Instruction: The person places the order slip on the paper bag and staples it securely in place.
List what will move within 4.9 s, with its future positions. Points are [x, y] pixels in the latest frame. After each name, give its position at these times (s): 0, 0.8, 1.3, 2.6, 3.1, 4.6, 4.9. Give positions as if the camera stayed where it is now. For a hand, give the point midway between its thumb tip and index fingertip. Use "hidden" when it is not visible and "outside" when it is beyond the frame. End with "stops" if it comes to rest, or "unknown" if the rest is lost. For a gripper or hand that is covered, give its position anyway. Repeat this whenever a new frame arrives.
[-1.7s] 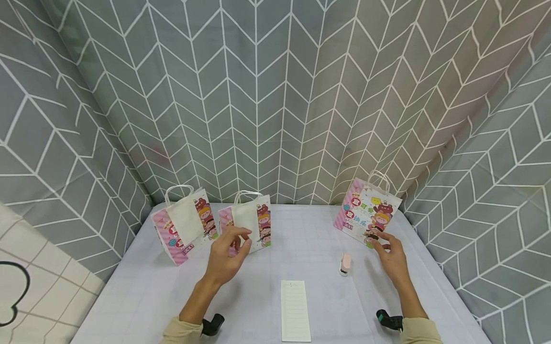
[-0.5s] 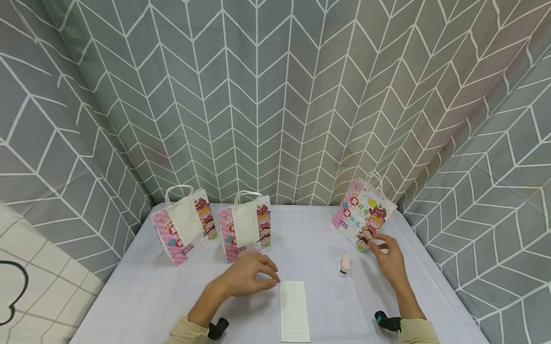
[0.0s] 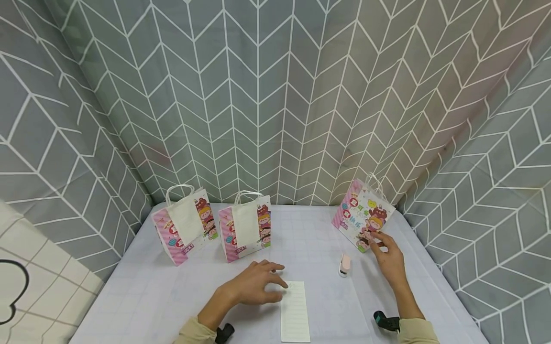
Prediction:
pink cartoon paper bag: [362, 215] [353, 220] [347, 223] [327, 230] [316, 232] [293, 253] [287, 257]
white order slip: [295, 311] [295, 311] [296, 309] [295, 287] [290, 284] [285, 257] [281, 253]
left hand: [283, 297] [283, 304] [283, 301] [283, 276] [281, 269] [274, 245] [274, 241]
right hand: [373, 238] [369, 239] [364, 239] [347, 240] [336, 242] [315, 260] [310, 265]

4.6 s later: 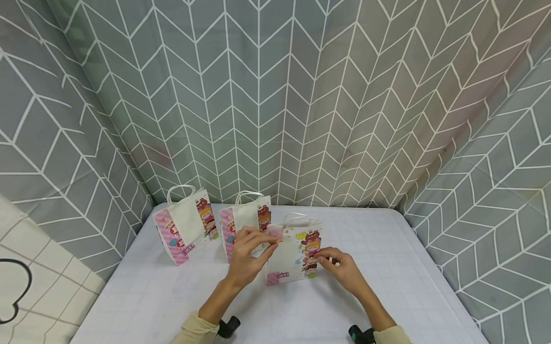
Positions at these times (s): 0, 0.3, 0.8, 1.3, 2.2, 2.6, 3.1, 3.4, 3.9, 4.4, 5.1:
pink cartoon paper bag: [294, 253] [288, 257] [284, 259] stops
right hand: [315, 260] [310, 265] [306, 268] [306, 268] [309, 264] [316, 242] [295, 238] stops

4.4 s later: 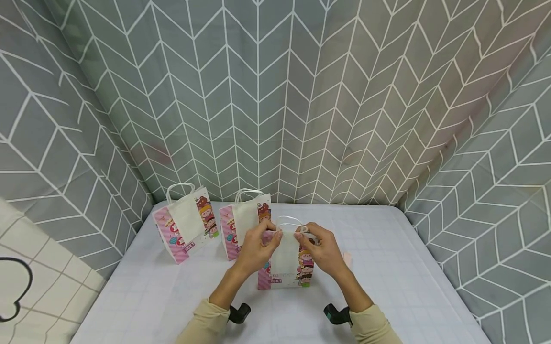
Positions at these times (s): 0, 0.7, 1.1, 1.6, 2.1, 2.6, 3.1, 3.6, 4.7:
small pink stapler: [347, 261] [347, 261] [347, 261] [345, 263] [344, 260] [341, 259] [334, 227] [311, 209] [289, 225]
right hand: [295, 238] [297, 237] [331, 229] [343, 258] [341, 260] [337, 257] [328, 228] [306, 209] [282, 228]

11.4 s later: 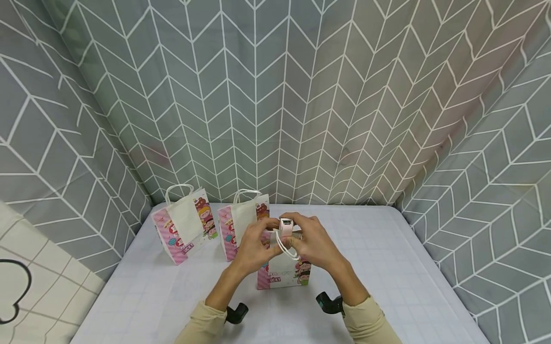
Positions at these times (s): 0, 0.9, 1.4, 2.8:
pink cartoon paper bag: [284, 260] [284, 259] [284, 256] [289, 243]
white order slip: [282, 255] [283, 252] [282, 249] [288, 235]
small pink stapler: [286, 227] [305, 213] [322, 212] [323, 248]
left hand: [283, 237] [272, 240] [266, 244] [274, 236]
right hand: [278, 231] [303, 212] [319, 211] [324, 241]

